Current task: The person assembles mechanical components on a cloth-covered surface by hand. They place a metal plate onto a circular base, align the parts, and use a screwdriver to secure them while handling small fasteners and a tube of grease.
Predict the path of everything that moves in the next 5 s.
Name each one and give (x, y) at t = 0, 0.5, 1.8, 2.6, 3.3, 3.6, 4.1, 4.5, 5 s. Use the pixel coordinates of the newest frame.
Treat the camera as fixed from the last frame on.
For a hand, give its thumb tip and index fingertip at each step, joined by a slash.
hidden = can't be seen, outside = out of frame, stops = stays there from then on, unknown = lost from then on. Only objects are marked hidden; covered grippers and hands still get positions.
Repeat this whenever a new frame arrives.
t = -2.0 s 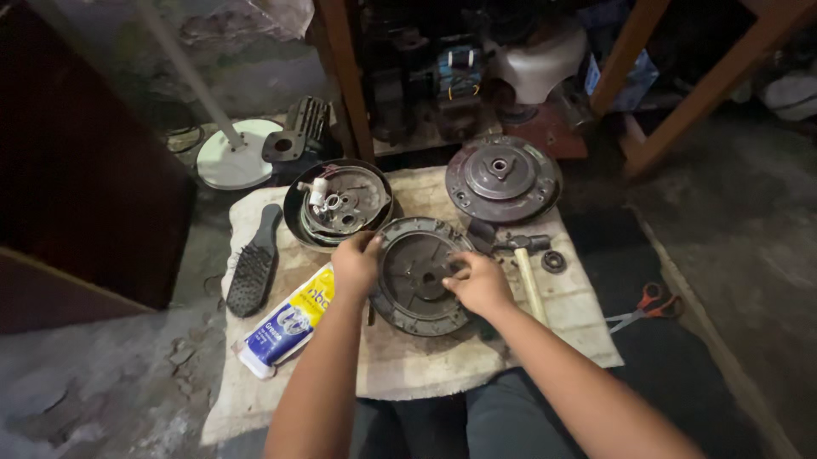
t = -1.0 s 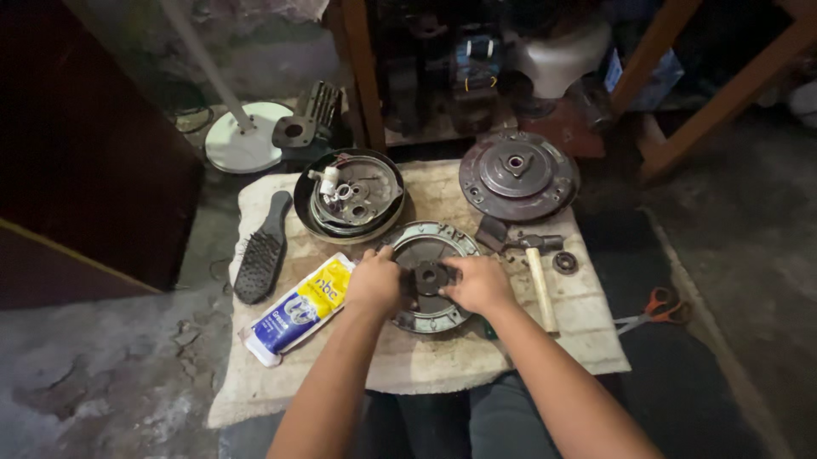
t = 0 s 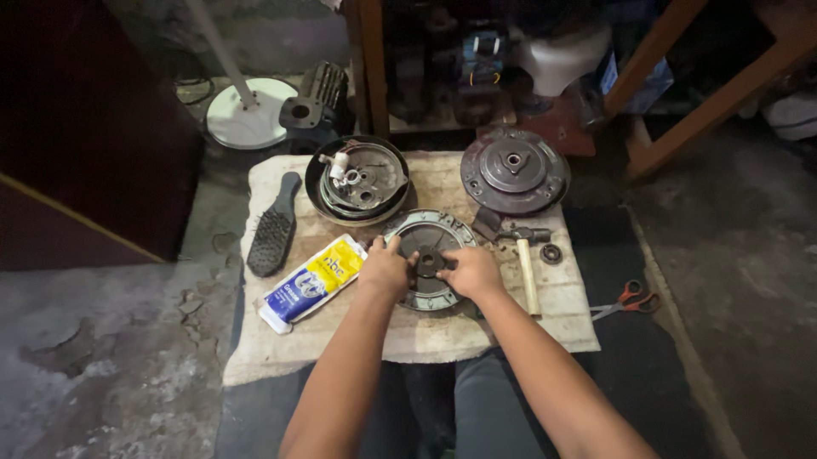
small dark screw: (503, 246) (503, 246) (500, 249) (431, 245) (433, 245) (432, 245) hidden hidden hidden
left hand: (411, 283)/(420, 257) (416, 259)/(403, 260) (407, 262)/(405, 258) (407, 263)/(406, 260) (409, 269)/(405, 263) stops
right hand: (437, 276)/(443, 254) (436, 275)/(442, 253) (502, 258)/(501, 243) (430, 248)/(431, 238) stops

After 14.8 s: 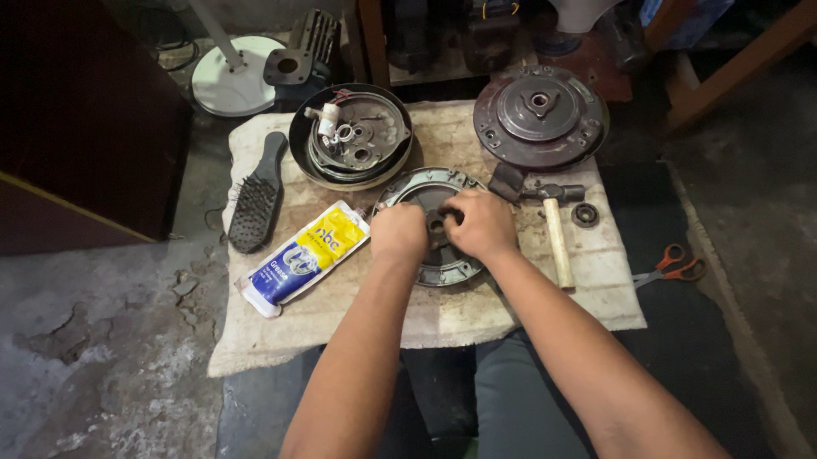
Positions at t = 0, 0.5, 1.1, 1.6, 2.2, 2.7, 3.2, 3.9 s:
left hand: (424, 239)/(415, 227) (425, 239)/(415, 226) (427, 240)/(416, 227) (416, 227)/(414, 224) (421, 232)/(414, 224) (420, 232)/(416, 224) (415, 223)/(415, 224) (425, 233)/(418, 228)

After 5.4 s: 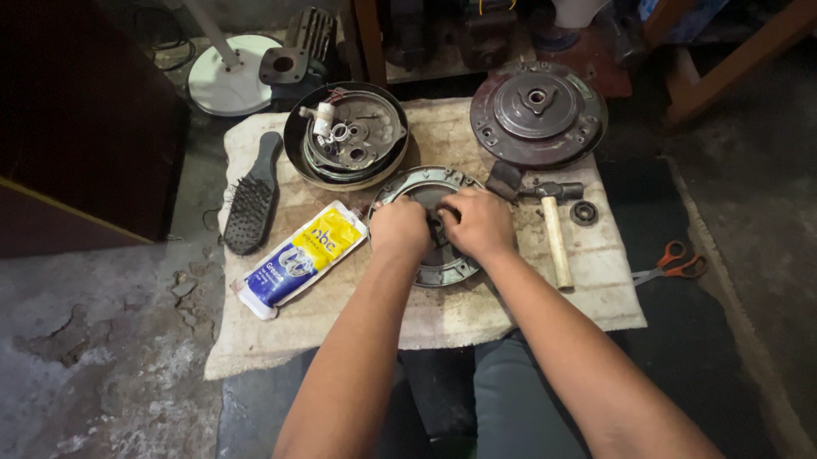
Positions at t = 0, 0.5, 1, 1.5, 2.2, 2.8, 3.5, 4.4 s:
right hand: (441, 213)/(444, 203) (442, 212)/(447, 203) (440, 214)/(445, 204) (440, 216)/(443, 207) (437, 213)/(449, 205) (437, 213)/(446, 203) (452, 198)/(452, 189) (439, 216)/(450, 204)

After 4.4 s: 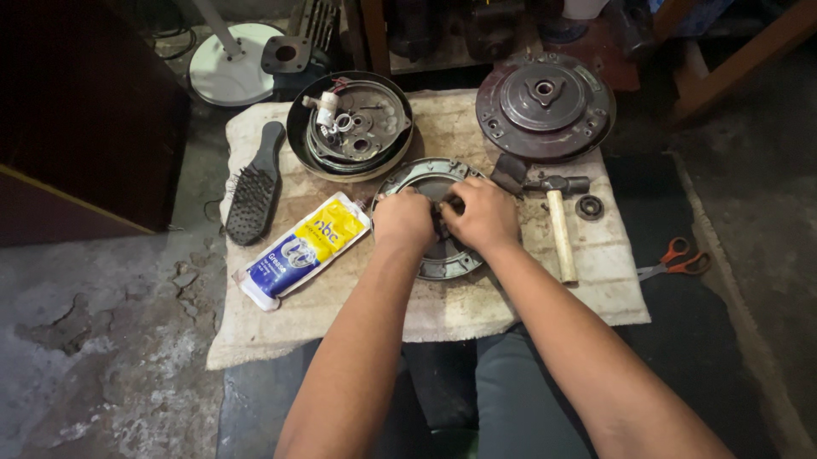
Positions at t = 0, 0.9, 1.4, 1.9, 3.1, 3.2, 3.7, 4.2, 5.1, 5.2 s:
left hand: (428, 229)/(421, 216) (424, 222)/(420, 215) (430, 216)/(421, 214) (430, 229)/(420, 217) (426, 214)/(420, 213) (422, 224)/(419, 216) (429, 232)/(422, 218) (418, 214)/(418, 212) (418, 221)/(415, 207) (422, 229)/(417, 212)
right hand: (443, 207)/(454, 196) (442, 208)/(450, 190) (441, 209)/(453, 195) (441, 209)/(450, 193) (442, 209)/(453, 197) (443, 208)/(450, 192) (441, 209)/(455, 196) (441, 207)/(454, 197) (519, 192)/(517, 195) (517, 192)/(516, 192)

